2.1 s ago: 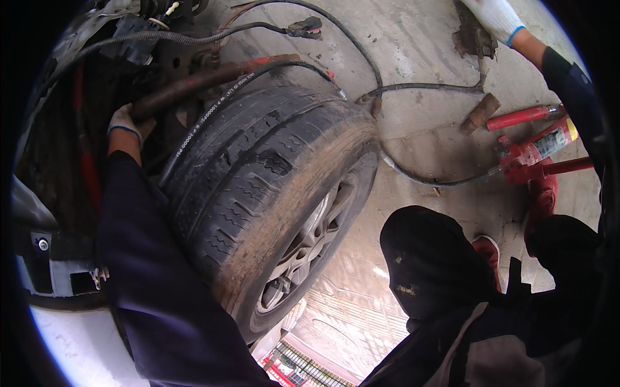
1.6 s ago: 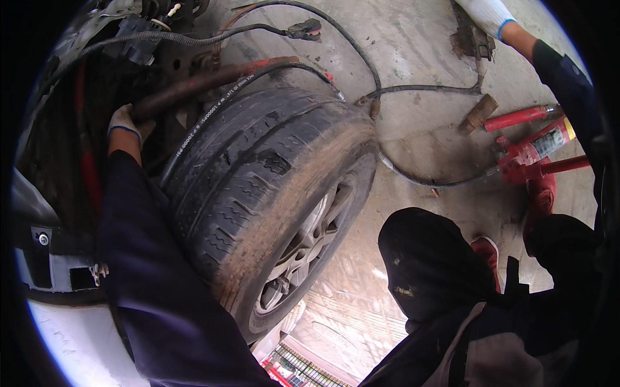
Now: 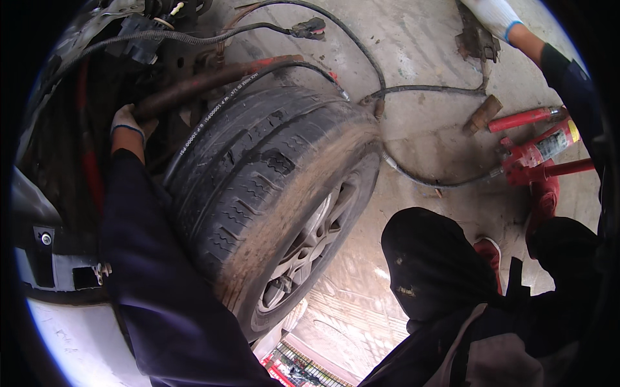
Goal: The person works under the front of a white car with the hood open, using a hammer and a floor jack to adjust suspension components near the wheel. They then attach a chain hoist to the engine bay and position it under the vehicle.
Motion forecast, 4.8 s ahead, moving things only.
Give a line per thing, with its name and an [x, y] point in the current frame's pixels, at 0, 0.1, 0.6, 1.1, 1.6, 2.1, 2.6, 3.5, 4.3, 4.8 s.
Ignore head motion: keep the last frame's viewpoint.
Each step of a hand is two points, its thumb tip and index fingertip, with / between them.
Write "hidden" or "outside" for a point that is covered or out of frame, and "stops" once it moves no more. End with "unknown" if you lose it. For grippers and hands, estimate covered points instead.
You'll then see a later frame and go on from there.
hydraulic pump lever with blue grip: hidden [483, 6] outside hidden hidden hidden hidden hidden hidden hidden
left hand: [131, 104]/[140, 106] [132, 105]/[141, 105] [130, 104]/[139, 104] [130, 106]/[138, 107] [129, 105]/[138, 106] [128, 108]/[136, 110] [147, 120]/[139, 115] [133, 107]/[138, 107] [130, 108]/[138, 108] [127, 109]/[135, 108]
right hand: outside [464, 3]/[466, 2] outside outside outside outside outside outside outside outside

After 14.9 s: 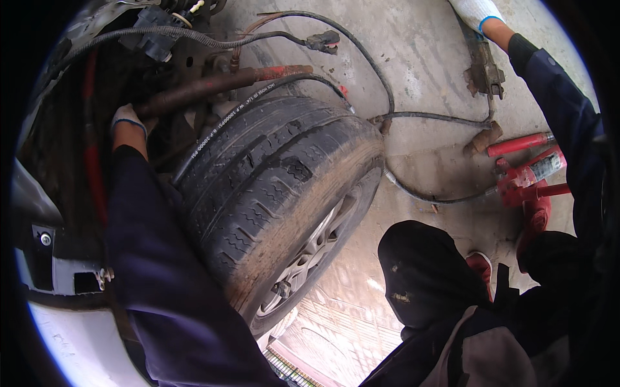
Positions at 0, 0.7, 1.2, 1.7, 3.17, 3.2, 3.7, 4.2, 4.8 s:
hydraulic pump lever with blue grip: hidden hidden hidden [472, 5] outside outside outside outside outside

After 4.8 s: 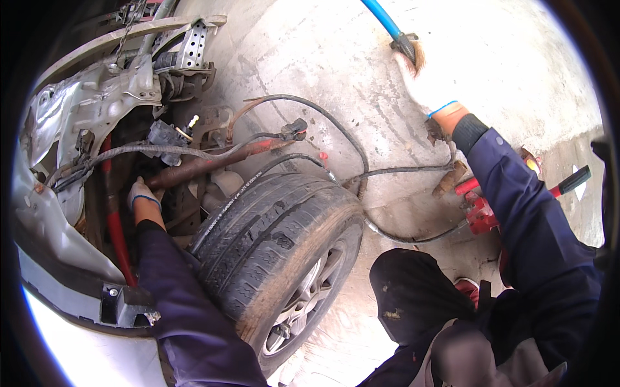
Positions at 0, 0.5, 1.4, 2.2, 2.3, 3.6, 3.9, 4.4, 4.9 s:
hydraulic pump lever with blue grip: [406, 47] [416, 37] [423, 36] [433, 39] [435, 47] [436, 51] [457, 52] [453, 49] [450, 46]
right hand: [395, 57]/[403, 49] [403, 47]/[413, 40] [410, 46]/[418, 40] [423, 48]/[430, 44] [424, 54]/[432, 42] [426, 46]/[433, 48] [448, 51]/[458, 45] [426, 47]/[439, 51] [434, 50]/[441, 53]

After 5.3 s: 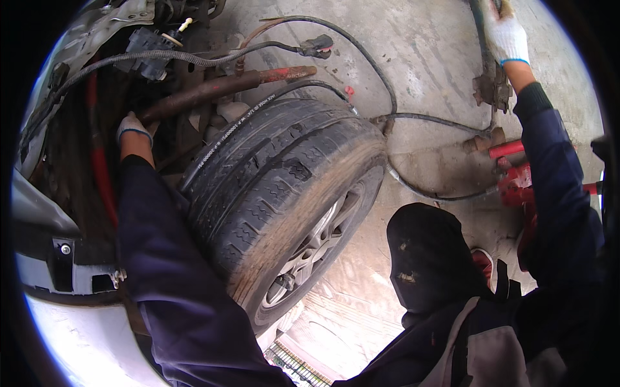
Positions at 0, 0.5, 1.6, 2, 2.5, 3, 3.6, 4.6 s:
hydraulic pump lever with blue grip: [497, 4] outside [508, 5] [498, 0] [520, 14] outside outside [493, 0]
right hand: outside outside [495, 1]/[499, 6] [486, 1]/[495, 4] [505, 11]/[511, 14] outside/[491, 6] outside/[493, 10] outside/[494, 13]

